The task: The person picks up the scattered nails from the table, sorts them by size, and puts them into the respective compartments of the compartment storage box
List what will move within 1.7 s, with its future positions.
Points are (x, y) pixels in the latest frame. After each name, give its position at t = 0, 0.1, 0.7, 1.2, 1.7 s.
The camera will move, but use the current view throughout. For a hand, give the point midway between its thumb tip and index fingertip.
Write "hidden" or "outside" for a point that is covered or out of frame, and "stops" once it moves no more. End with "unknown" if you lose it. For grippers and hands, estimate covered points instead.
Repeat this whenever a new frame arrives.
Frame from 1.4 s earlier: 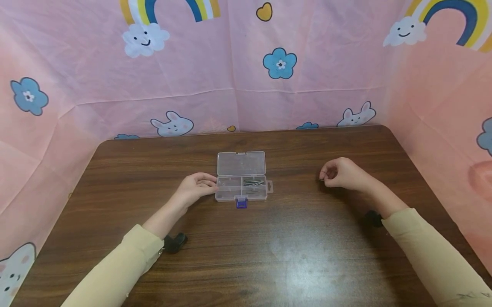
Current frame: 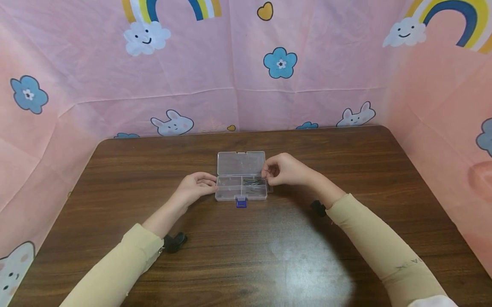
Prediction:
small metal nail: (264, 179) (261, 180) (254, 186) hidden hidden
right hand: (259, 179) (256, 180) (248, 185) stops

